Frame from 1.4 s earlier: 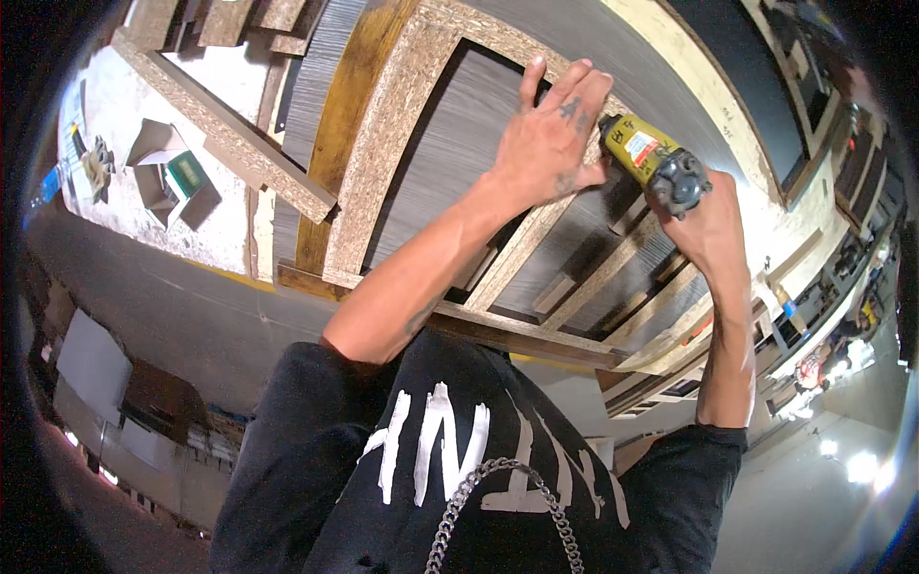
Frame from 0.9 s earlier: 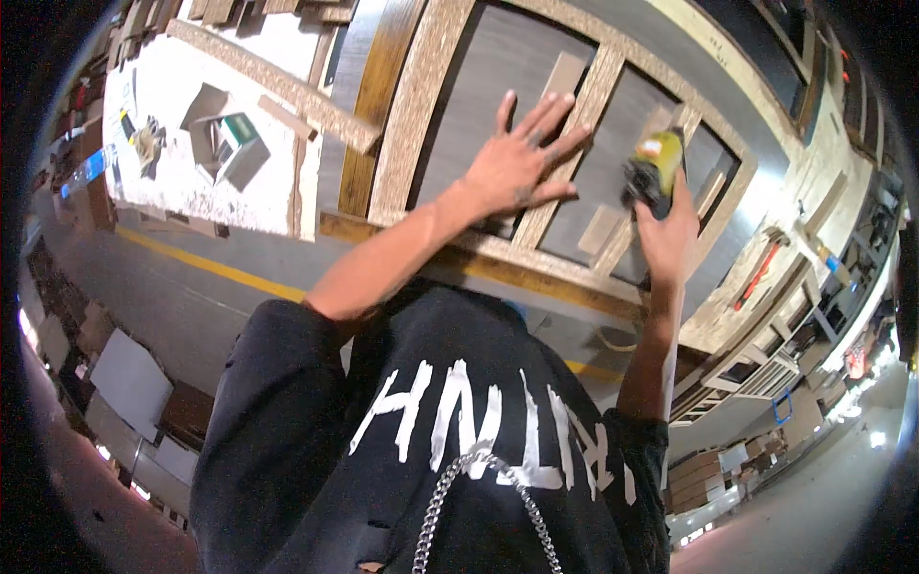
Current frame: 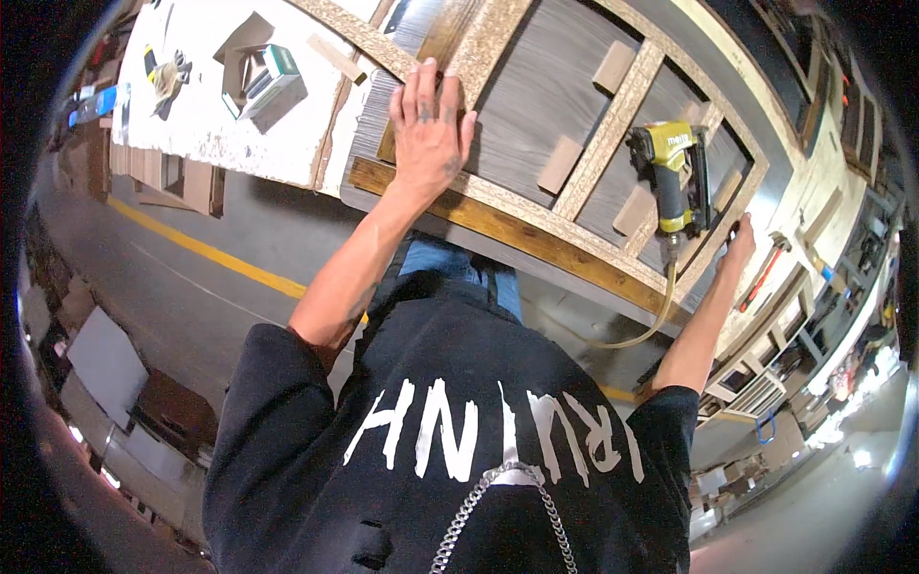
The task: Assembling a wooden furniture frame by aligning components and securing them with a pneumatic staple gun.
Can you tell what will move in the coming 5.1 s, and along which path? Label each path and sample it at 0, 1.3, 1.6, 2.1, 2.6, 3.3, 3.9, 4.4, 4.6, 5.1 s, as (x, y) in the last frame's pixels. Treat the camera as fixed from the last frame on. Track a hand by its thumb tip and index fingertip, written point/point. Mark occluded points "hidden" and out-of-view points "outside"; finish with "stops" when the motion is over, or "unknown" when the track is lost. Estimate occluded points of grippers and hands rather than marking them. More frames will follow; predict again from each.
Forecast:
particleboard frame with two crossbars: (610, 136) (615, 141) (615, 136) (609, 140) (606, 136) (617, 138) (634, 134) (651, 144) (637, 139) (608, 145)
left hand: (472, 113)/(454, 75) (591, 186)/(544, 122) (593, 185)/(536, 143) (606, 164)/(605, 99) (604, 142)/(590, 92) (609, 150)/(595, 100) (615, 154)/(605, 107) (612, 156)/(608, 110) (606, 160)/(600, 112) (604, 150)/(590, 97)
right hand: (745, 213)/(736, 212) (711, 242)/(709, 249) (710, 240)/(707, 248) (708, 236)/(706, 248) (707, 238)/(707, 248) (707, 242)/(713, 246) (729, 240)/(719, 241) (754, 204)/(745, 211) (744, 205)/(736, 214) (676, 189)/(714, 178)

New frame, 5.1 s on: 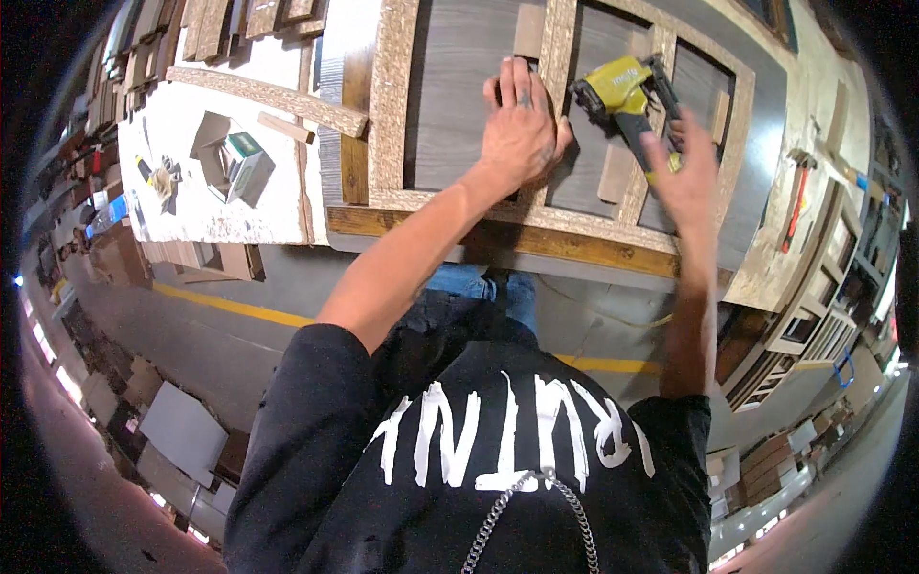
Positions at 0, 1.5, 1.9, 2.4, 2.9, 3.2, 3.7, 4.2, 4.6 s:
yellow pneumatic staple gun: (632, 106) (580, 238) (571, 235) (569, 232) (569, 233) (565, 235) (732, 260) (768, 203) (773, 216)
particleboard frame with two crossbars: (570, 115) (580, 105) (580, 105) (580, 105) (580, 105) (580, 105) (580, 105) (546, 96) (560, 99)
left hand: (566, 121)/(530, 73) (574, 117)/(545, 72) (570, 114)/(541, 70) (572, 116)/(544, 72) (578, 123)/(545, 74) (578, 128)/(544, 76) (565, 120)/(530, 86) (479, 34)/(454, 37) (514, 39)/(488, 28)
right hand: (658, 137)/(696, 110) (601, 268)/(592, 227) (597, 262)/(588, 232) (596, 264)/(584, 229) (594, 265)/(583, 229) (590, 263)/(579, 234) (713, 270)/(725, 261) (751, 212)/(770, 201) (737, 230)/(758, 218)

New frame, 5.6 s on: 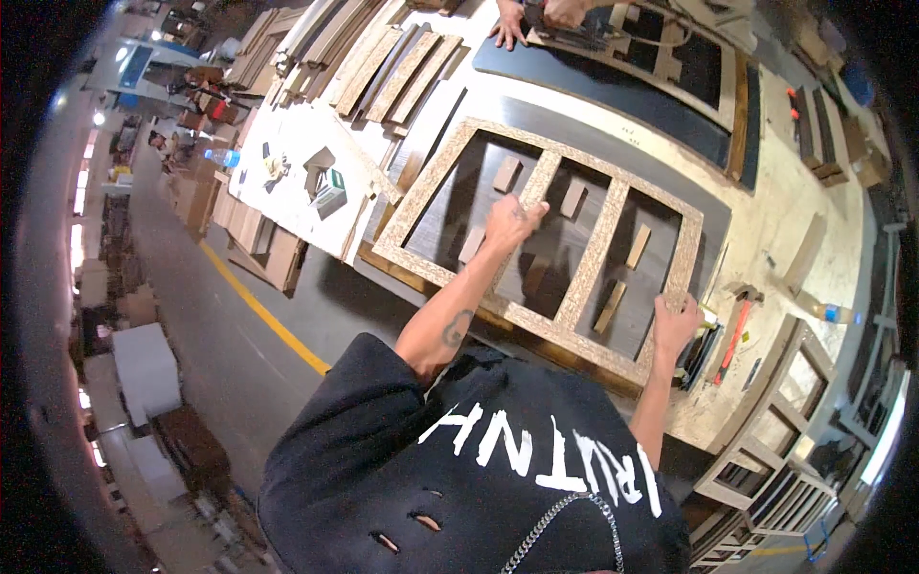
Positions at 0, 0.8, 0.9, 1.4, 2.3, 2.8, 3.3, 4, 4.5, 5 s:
particleboard frame with two crossbars: (553, 237) (549, 222) (547, 224) (551, 232) (530, 237) (528, 229) stops
left hand: (543, 206)/(514, 211) (491, 202)/(513, 185) (471, 234)/(503, 217) (497, 294)/(491, 281) (468, 292)/(467, 275) (421, 242)/(421, 231) (403, 217)/(399, 197) (396, 226)/(393, 209) (454, 175)/(428, 155) (453, 176)/(431, 154)
right hand: (662, 299)/(687, 294) (734, 303)/(708, 273) (721, 295)/(707, 278) (657, 293)/(678, 291) (635, 291)/(656, 296) (650, 291)/(658, 301) (649, 295)/(661, 299) (671, 286)/(671, 296) (648, 293)/(659, 288) (546, 257)/(560, 249)

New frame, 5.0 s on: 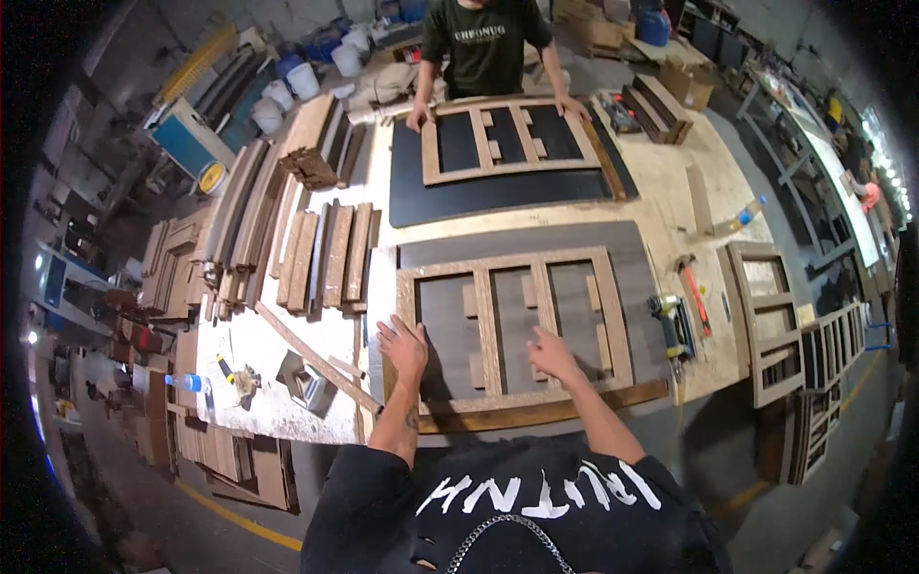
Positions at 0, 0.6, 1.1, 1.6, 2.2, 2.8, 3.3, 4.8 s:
yellow pneumatic staple gun: (672, 323) (672, 323) (669, 316) (666, 317) (683, 304) (609, 362) (598, 370) (425, 267)
left hand: (419, 326)/(391, 316) (420, 323)/(390, 314) (415, 325)/(385, 315) (412, 330)/(383, 319) (416, 328)/(385, 318) (434, 324)/(393, 317) (430, 317)/(392, 311) (429, 317)/(407, 293)
right hand: (533, 345)/(537, 334) (611, 335)/(628, 315) (654, 332)/(675, 311) (654, 329)/(678, 312) (678, 324)/(690, 322) (610, 376)/(622, 380) (597, 386)/(609, 381) (444, 275)/(443, 267)

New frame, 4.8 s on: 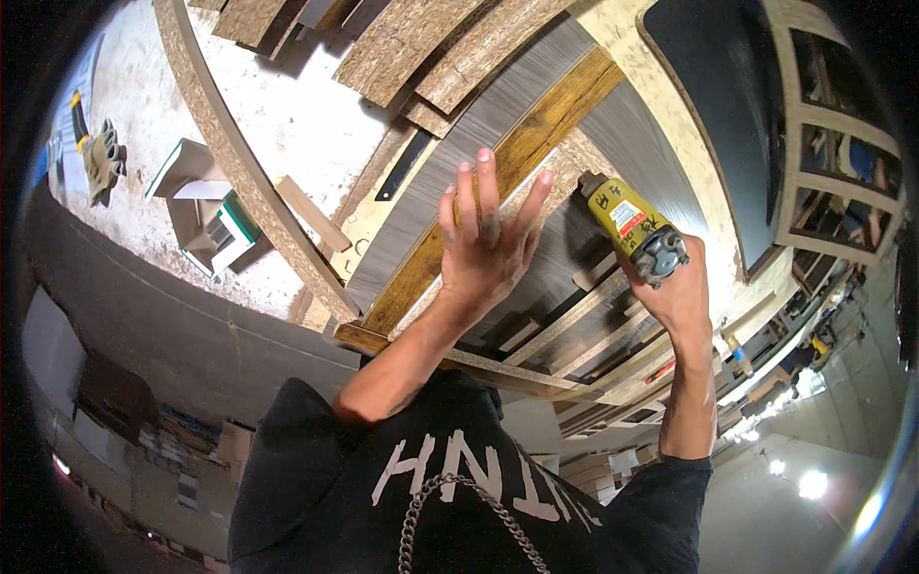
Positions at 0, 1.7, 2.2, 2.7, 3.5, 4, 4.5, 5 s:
yellow pneumatic staple gun: (633, 227) (559, 346) (468, 360) (473, 354) (465, 350) (530, 361) (618, 409) (596, 403)
left hand: (528, 220)/(545, 175) (501, 271)/(493, 204) (495, 268)/(509, 216) (501, 259)/(517, 210) (497, 258)/(518, 212) (505, 259)/(522, 210) (488, 216)/(440, 163) (471, 202)/(433, 165)
right hand: (630, 259)/(638, 232) (548, 368)/(554, 346) (465, 381)/(471, 357) (472, 377)/(480, 354) (469, 380)/(467, 350) (523, 390)/(527, 366) (608, 421)/(616, 407) (592, 415)/(599, 396)

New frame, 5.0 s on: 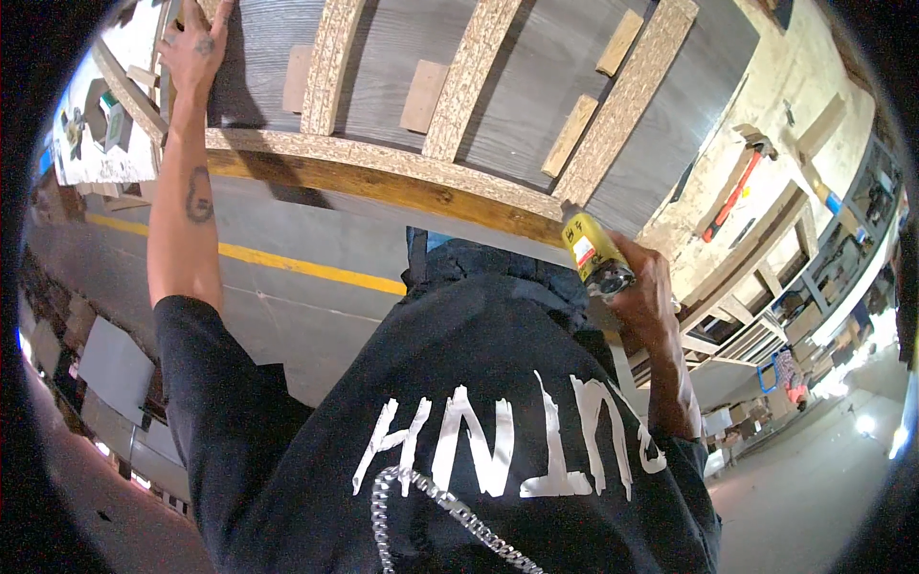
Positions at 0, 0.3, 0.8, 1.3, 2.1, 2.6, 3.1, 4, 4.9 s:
yellow pneumatic staple gun: (596, 253) (605, 256) (603, 255) (597, 251) (499, 206) (497, 199) (490, 190) (379, 159) (367, 146)
right hand: (595, 278)/(598, 236) (603, 279)/(608, 236) (597, 277)/(605, 236) (591, 272)/(597, 236) (511, 237)/(493, 191) (497, 227)/(496, 195) (495, 217)/(494, 193) (394, 193)/(370, 145) (372, 187)/(367, 153)

